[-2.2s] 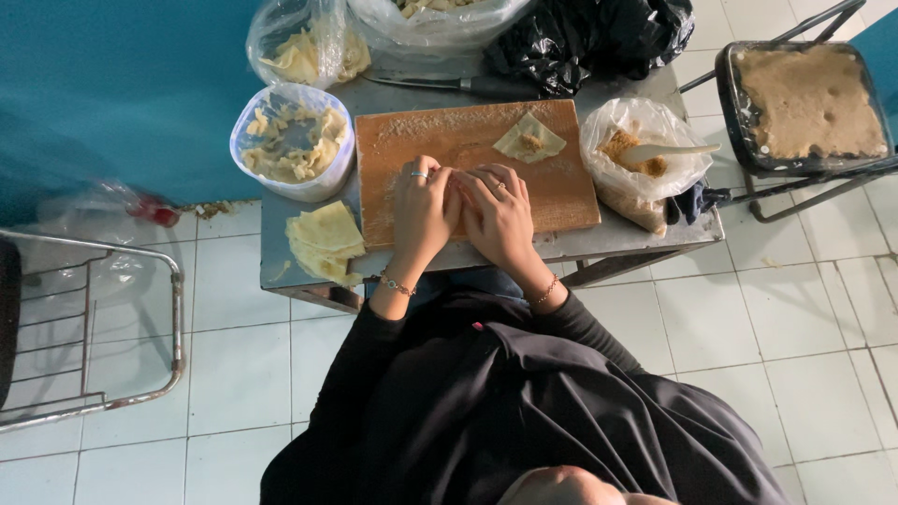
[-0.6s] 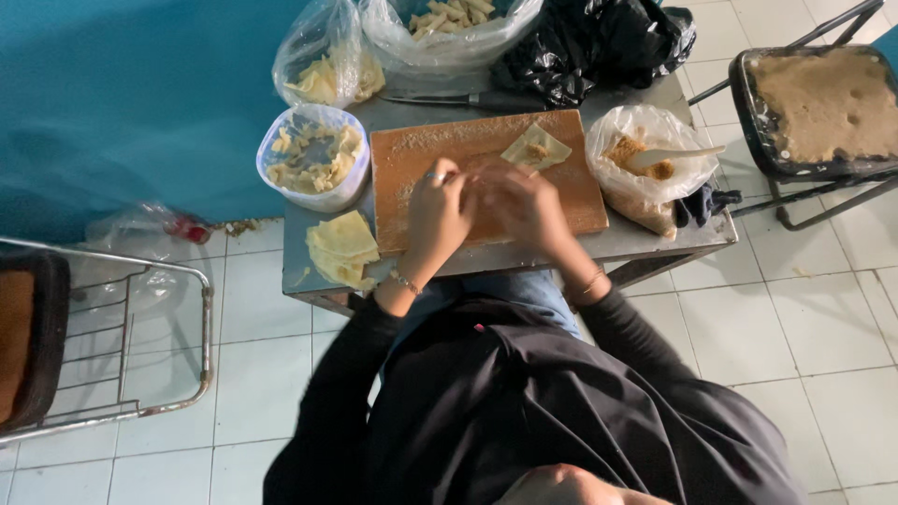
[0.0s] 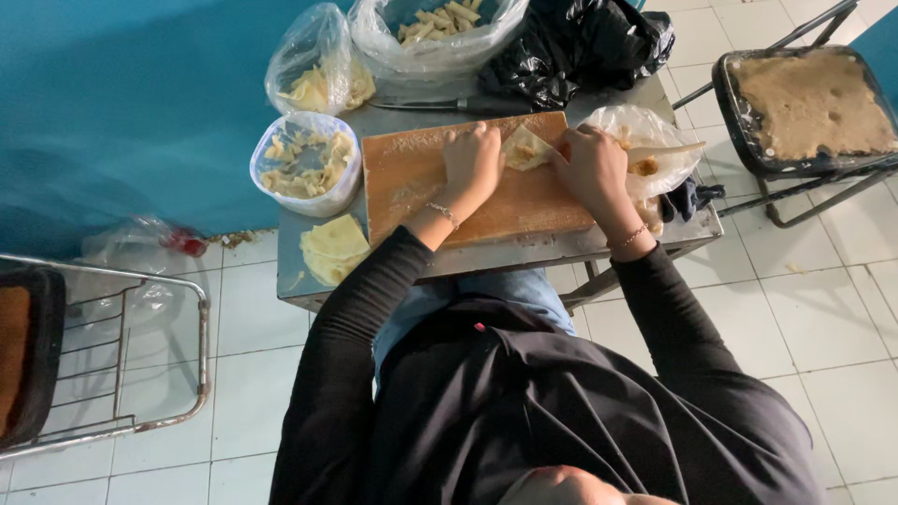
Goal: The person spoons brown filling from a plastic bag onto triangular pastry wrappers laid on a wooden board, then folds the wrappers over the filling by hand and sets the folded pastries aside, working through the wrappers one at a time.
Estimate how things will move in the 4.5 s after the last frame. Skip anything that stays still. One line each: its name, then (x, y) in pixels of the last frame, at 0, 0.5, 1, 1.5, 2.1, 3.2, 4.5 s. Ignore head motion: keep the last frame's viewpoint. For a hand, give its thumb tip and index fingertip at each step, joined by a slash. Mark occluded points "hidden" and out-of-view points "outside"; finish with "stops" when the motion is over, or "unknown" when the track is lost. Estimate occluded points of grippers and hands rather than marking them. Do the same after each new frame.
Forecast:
left hand: (502, 153)/(494, 141) (527, 136)/(529, 124) (523, 152)/(536, 134) (523, 161)/(519, 153) (522, 168)/(514, 160) (529, 156)/(525, 137) (519, 156)/(512, 151)
right hand: (548, 154)/(562, 151) (541, 151)/(548, 123) (538, 153)/(548, 114) (535, 159)/(531, 121) (541, 169)/(525, 123) (539, 155)/(537, 146) (537, 157)/(534, 156)

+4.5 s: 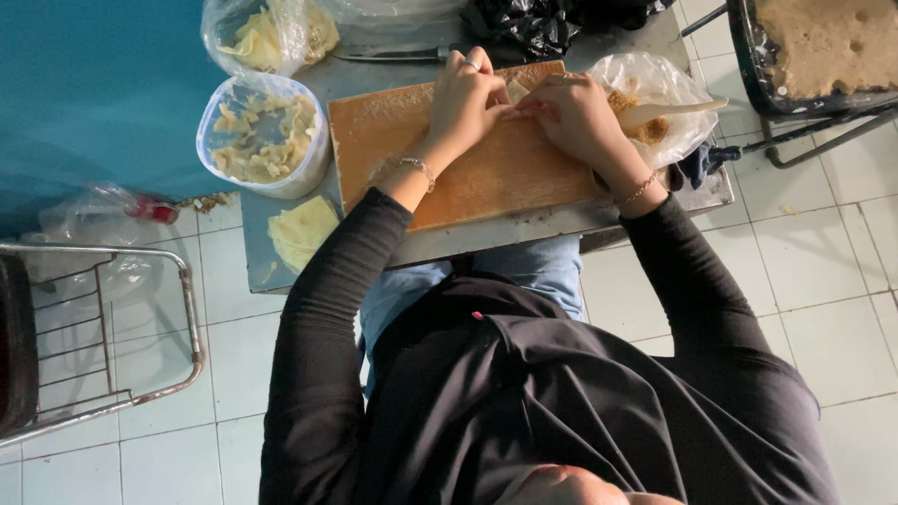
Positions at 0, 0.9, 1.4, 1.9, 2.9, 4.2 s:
pastry wrapper with brown filling: (516, 95) (517, 96) (522, 87) (523, 97) (513, 97) (504, 81)
left hand: (509, 107)/(501, 103) (515, 114)/(499, 105) (515, 102)/(507, 101) (528, 108)/(514, 101) (508, 104)/(496, 97) (431, 153)/(440, 137)
right hand: (530, 109)/(526, 109) (521, 114)/(529, 110) (531, 110)/(528, 103) (529, 114)/(535, 105) (529, 109)/(521, 99) (532, 89)/(510, 46)

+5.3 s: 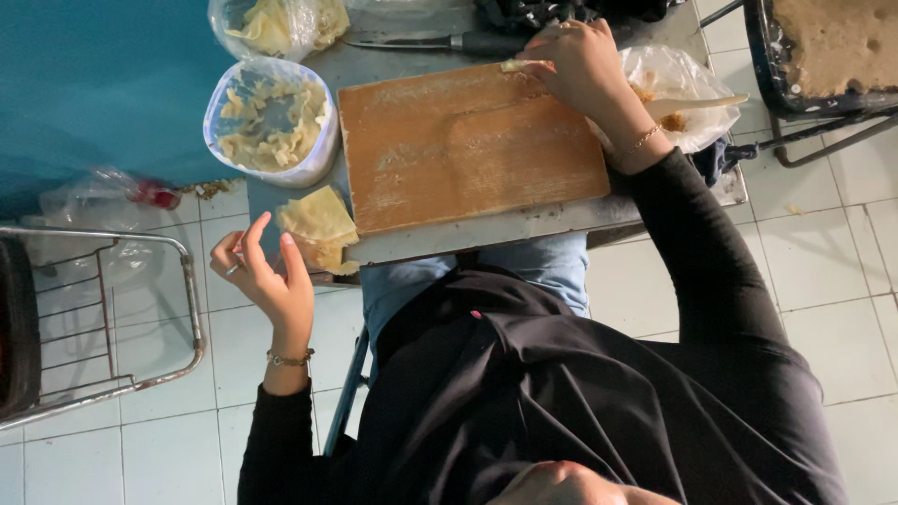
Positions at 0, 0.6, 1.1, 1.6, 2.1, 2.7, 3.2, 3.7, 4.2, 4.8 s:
triangular pastry wrapper: hidden hidden hidden hidden hidden hidden hidden (495, 194) (542, 164) (554, 158)
creased triangular pastry wrapper: hidden hidden hidden (318, 216) (452, 191) (453, 200) (484, 220) (469, 224) (458, 221) (451, 196)
left hand: (286, 239)/(266, 217) (310, 231)/(262, 206) (308, 222)/(285, 205) (308, 222)/(300, 216) (455, 207)/(442, 200) (464, 220)/(455, 218) (461, 233)/(454, 230) (450, 230)/(451, 229) (431, 225)/(437, 211) (433, 206)/(424, 199)

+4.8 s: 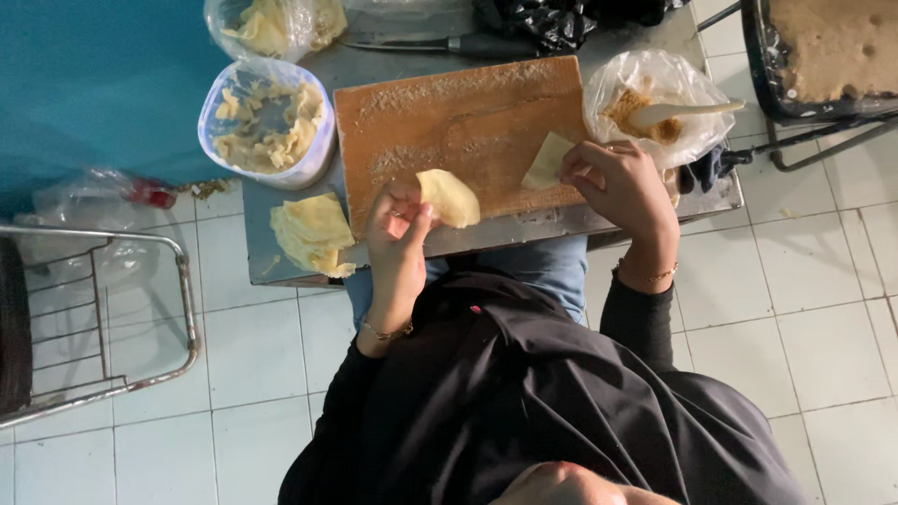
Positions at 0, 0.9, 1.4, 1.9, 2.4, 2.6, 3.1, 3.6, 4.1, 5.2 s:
creased triangular pastry wrapper: (448, 198) (475, 198) (465, 225) (472, 229) (473, 225) (473, 228) (478, 240) (480, 246) (484, 249) (468, 242)
left hand: (429, 208)/(420, 201) (460, 217)/(447, 182) (462, 221)/(458, 216) (464, 227)/(457, 218) (465, 243)/(472, 225) (467, 245)/(474, 230) (477, 259)/(476, 247) (479, 261)/(478, 249) (477, 262)/(483, 250) (464, 236)/(462, 243)
right hand: (569, 179)/(569, 168) (492, 201)/(490, 194) (496, 206)/(485, 213) (475, 227)/(478, 203) (478, 232)/(481, 216) (483, 230)/(486, 220) (486, 234)/(488, 227) (489, 249)/(489, 235) (487, 252)/(493, 243) (487, 242)/(495, 197)

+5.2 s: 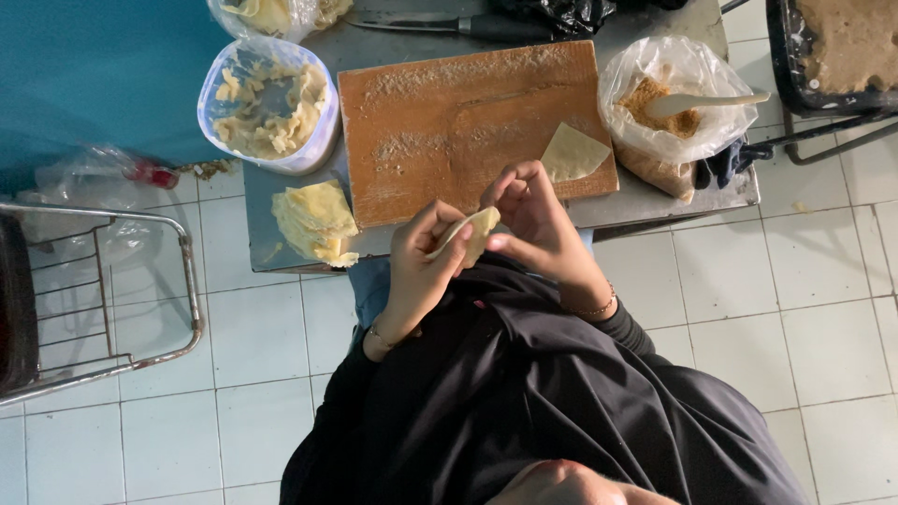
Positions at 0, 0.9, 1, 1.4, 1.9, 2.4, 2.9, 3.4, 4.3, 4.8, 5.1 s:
creased triangular pastry wrapper: (473, 233) (472, 262) (472, 262) (470, 255) (461, 229) (458, 224) (570, 141) (515, 150) (507, 159) stops
left hand: (469, 227)/(467, 234) (489, 252)/(479, 239) (490, 252)/(481, 238) (486, 241)/(471, 231) (473, 222)/(472, 215) (460, 213)/(463, 216) (437, 198)/(449, 195) (454, 195)/(458, 186) (480, 197)/(481, 183) (480, 193)/(475, 180) (480, 194)/(475, 175)
right hand: (493, 234)/(502, 188) (501, 238)/(522, 208) (502, 239)/(521, 206) (495, 268)/(513, 199) (492, 225)/(512, 173) (484, 208)/(492, 166) (586, 139)/(604, 119) (494, 173)/(493, 136) (544, 151)/(546, 137) (530, 157)/(540, 152) (532, 166)/(542, 160)

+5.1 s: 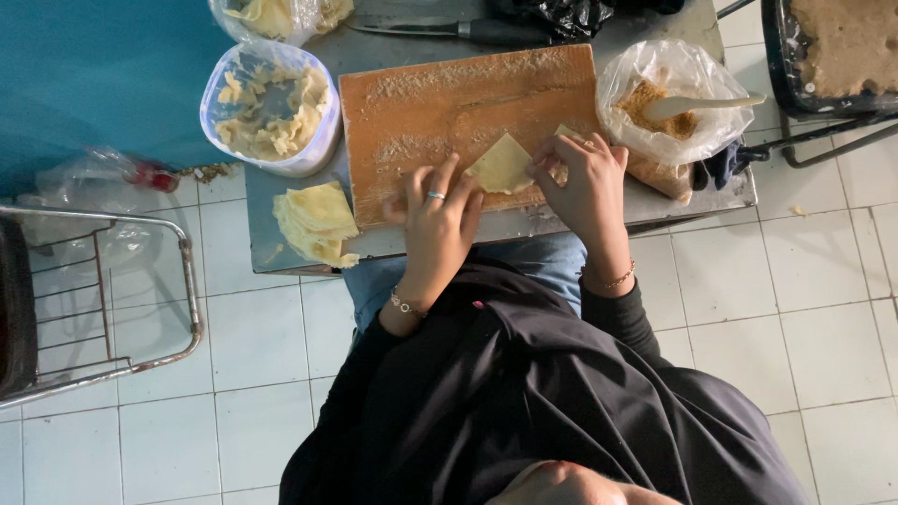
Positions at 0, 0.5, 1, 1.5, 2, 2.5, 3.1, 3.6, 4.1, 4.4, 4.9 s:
small stack of pastry wrappers: hidden hidden (319, 207) (329, 206) (375, 191) (455, 193) (461, 194) (455, 198) (412, 200) (366, 193) (367, 196)
triangular pastry wrapper: hidden hidden hidden hidden hidden hidden hidden (509, 173) (549, 153) (472, 148) (442, 172)
left hand: (480, 196)/(474, 177) (502, 228)/(502, 182) (440, 216)/(446, 175) (326, 213)/(304, 190) (372, 191)/(352, 171) (444, 198)/(432, 162) (464, 228)/(476, 201) (435, 208)/(391, 175) (382, 200)/(330, 174) (338, 197)/(284, 178) (339, 198)/(294, 182)
right hand: (531, 169)/(541, 162) (531, 170)/(529, 155) (547, 162)/(526, 154) (520, 179)/(509, 176) (491, 209)/(490, 190) (470, 216)/(475, 190) (482, 203)/(485, 191) (536, 157)/(532, 158) (584, 138)/(576, 133) (476, 167)/(481, 163) (450, 183)/(448, 178)

